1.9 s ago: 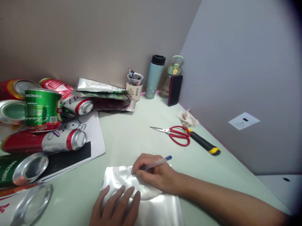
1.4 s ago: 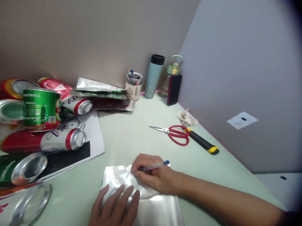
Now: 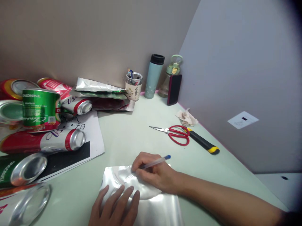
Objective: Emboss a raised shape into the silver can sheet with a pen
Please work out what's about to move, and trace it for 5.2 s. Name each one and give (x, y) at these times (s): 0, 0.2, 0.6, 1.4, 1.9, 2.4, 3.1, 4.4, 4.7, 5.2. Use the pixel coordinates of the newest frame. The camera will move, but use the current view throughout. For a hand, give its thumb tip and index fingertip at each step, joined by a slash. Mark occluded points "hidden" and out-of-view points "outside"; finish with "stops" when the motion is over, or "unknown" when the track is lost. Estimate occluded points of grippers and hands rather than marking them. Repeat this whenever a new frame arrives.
clear ballpoint pen with blue end: (154, 163) (154, 164) (153, 165) (154, 161) (153, 165) (152, 166) (159, 160) (154, 166) stops
right hand: (138, 172)/(133, 175) (137, 172)/(133, 176) (138, 173)/(136, 179) (139, 171)/(135, 174) (137, 172)/(135, 176) (139, 175)/(141, 180) (141, 168)/(139, 170) (138, 172)/(137, 176) (140, 173)/(141, 177) (140, 175)/(144, 178)

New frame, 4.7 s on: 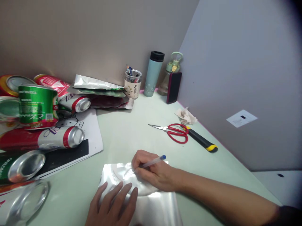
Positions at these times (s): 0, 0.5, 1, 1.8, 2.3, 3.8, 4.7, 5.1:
clear ballpoint pen with blue end: (151, 163) (151, 162) (153, 158) (151, 161) (151, 162) (148, 155) (157, 158) (157, 162)
left hand: (136, 214)/(136, 190) (137, 215)/(135, 191) (137, 214)/(135, 190) (137, 215)/(135, 191) (138, 215)/(135, 190) (135, 215)/(135, 191) (129, 202)/(140, 184) (128, 202)/(140, 185)
right hand: (138, 170)/(139, 174) (138, 172)/(142, 175) (137, 167)/(137, 170) (136, 168)/(136, 172) (139, 169)/(142, 174) (135, 164)/(137, 165) (139, 166)/(138, 169) (138, 166)/(137, 171)

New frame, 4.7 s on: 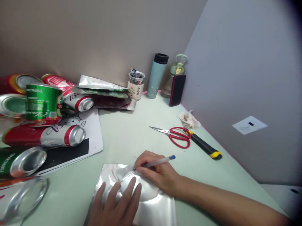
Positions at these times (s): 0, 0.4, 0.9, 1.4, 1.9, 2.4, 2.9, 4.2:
left hand: (125, 206)/(138, 188) (125, 206)/(138, 189) (128, 208)/(138, 189) (138, 214)/(139, 188) (141, 219)/(139, 188) (132, 210)/(138, 189) (137, 214)/(139, 188) (130, 211)/(139, 189)
right hand: (137, 169)/(136, 173) (136, 170)/(136, 174) (139, 169)/(141, 178) (140, 170)/(145, 179) (140, 170)/(145, 179) (138, 168)/(138, 173) (137, 169)/(136, 175) (140, 171)/(145, 178)

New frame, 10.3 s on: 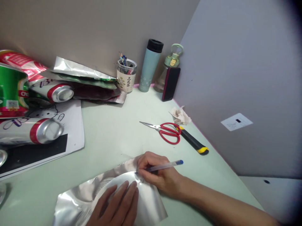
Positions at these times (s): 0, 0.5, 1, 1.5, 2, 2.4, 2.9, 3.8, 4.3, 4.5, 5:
left hand: (133, 210)/(138, 194) (132, 212)/(138, 195) (135, 216)/(137, 196) (135, 216)/(137, 196) (137, 216)/(138, 196) (139, 220)/(138, 195) (139, 220)/(138, 197) (137, 212)/(138, 195) stops
right hand: (139, 171)/(143, 177) (139, 174)/(142, 179) (140, 177)/(143, 181) (139, 177)/(144, 180) (139, 176)/(143, 180) (140, 177)/(146, 182) (140, 177)/(146, 178) (137, 168)/(138, 173) (134, 169)/(135, 173) (133, 169)/(135, 173) (135, 171)/(138, 176)

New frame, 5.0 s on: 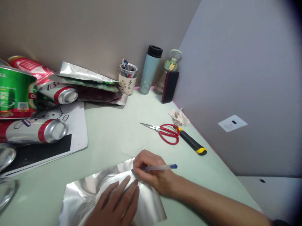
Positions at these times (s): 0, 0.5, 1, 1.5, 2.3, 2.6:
clear ballpoint pen with blue end: (157, 168) (158, 161) (157, 165) stops

